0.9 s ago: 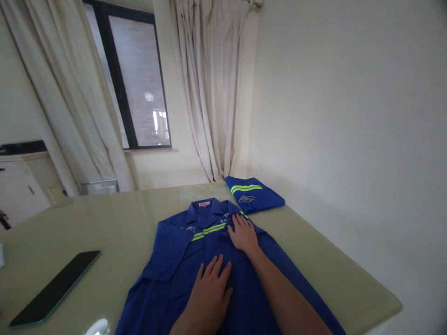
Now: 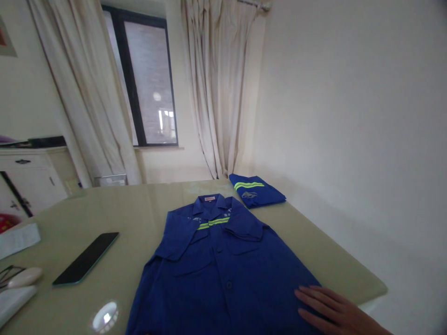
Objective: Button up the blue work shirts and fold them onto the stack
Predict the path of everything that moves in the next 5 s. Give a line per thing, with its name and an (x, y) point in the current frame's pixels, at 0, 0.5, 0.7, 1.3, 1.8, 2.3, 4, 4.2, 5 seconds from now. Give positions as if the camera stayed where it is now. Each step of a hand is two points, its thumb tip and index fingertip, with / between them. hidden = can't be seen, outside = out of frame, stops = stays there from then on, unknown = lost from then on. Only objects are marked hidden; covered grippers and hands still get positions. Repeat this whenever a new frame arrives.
blue work shirt with reflective stripes: (223, 270) (224, 269) (224, 272) (214, 245) (214, 261) (206, 252) (219, 247) (230, 247) (230, 250)
right hand: outside/(299, 312) (324, 333)/(303, 327) outside/(305, 325) (262, 215)/(265, 221) (262, 232)/(261, 234) (247, 204)/(247, 199) (227, 210)/(217, 217) unknown

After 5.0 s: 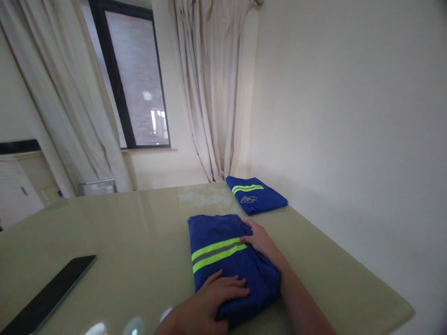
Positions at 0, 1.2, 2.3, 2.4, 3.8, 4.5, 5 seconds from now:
blue work shirt with reflective stripes: (229, 262) (224, 263) (259, 186) (258, 193) stops
left hand: (225, 328)/(249, 290) (196, 238)/(207, 231) (202, 236)/(209, 234) (197, 233)/(206, 232) (204, 243)/(208, 248) (205, 247)/(199, 261) (202, 248)/(201, 263)
right hand: (241, 237)/(240, 221) (217, 248)/(206, 247) (211, 194)/(209, 188) (195, 216)/(191, 215) (196, 245)/(197, 237) (243, 206)/(248, 203) (241, 212)/(249, 205)

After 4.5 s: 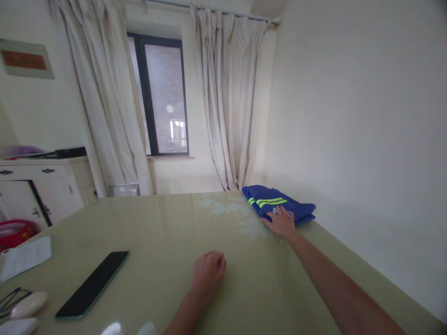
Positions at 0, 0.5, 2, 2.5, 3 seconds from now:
blue work shirt with reflective stripes: (279, 203) (279, 204) (230, 255) (217, 263) (227, 248)
left hand: (227, 256)/(221, 270) (224, 257)/(222, 272) (250, 310)/(244, 254) (172, 241)/(181, 238) (141, 240)/(138, 231)
right hand: (262, 218)/(267, 214) (260, 223)/(268, 216) (247, 239)/(247, 229) (239, 254)/(242, 230) (270, 236)/(268, 224)

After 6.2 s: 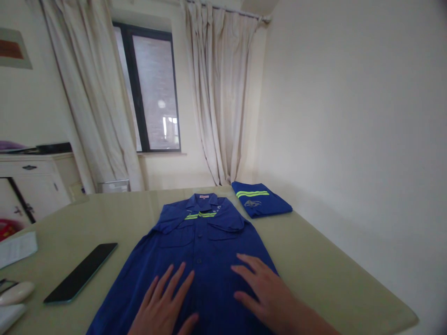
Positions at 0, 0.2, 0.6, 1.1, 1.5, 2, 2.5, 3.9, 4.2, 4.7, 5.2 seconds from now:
blue work shirt with reflective stripes: (201, 261) (202, 258) (203, 243) (201, 238) (202, 240) (204, 244) (198, 241) (198, 233) stops
left hand: (194, 293)/(197, 263) (203, 258)/(198, 238) (195, 223)/(192, 225) unknown
right hand: (238, 293)/(232, 268) (212, 263)/(217, 240) (220, 227)/(223, 221) (220, 228)/(222, 220) (221, 229)/(222, 222) (241, 197)/(247, 196) (198, 257)/(202, 238) (198, 259)/(203, 261) stops

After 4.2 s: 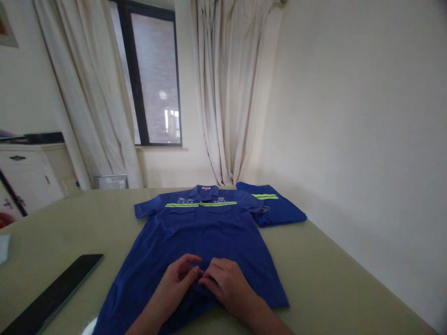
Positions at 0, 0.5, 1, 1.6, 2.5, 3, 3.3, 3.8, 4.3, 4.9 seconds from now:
left hand: (201, 267)/(202, 262) (203, 282)/(207, 275) (201, 271)/(203, 267) (205, 274)/(206, 273) (205, 270)/(205, 270) (198, 260)/(197, 257) (202, 269)/(204, 269) (203, 271)/(203, 271) (203, 271)/(203, 275) (200, 278)/(201, 262)

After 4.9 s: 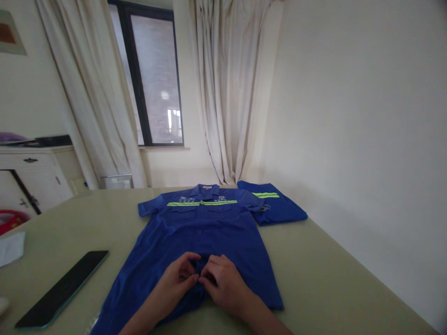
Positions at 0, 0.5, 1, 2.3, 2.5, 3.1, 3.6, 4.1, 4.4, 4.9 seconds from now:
left hand: (199, 274)/(201, 259) (198, 286)/(201, 275) (198, 262)/(196, 250) (198, 255)/(197, 254) (201, 257)/(200, 257) (201, 262)/(201, 253) (200, 260)/(198, 260) (200, 261)/(200, 263) (204, 262)/(205, 268) (191, 271)/(198, 251)
right hand: (202, 280)/(201, 280) (203, 266)/(206, 263) (204, 266)/(200, 263) (202, 264)/(198, 267) (202, 261)/(200, 263) (204, 259)/(204, 263) (206, 262)/(204, 266) (207, 262)/(204, 263) (208, 257)/(200, 248) (205, 259)/(200, 254)

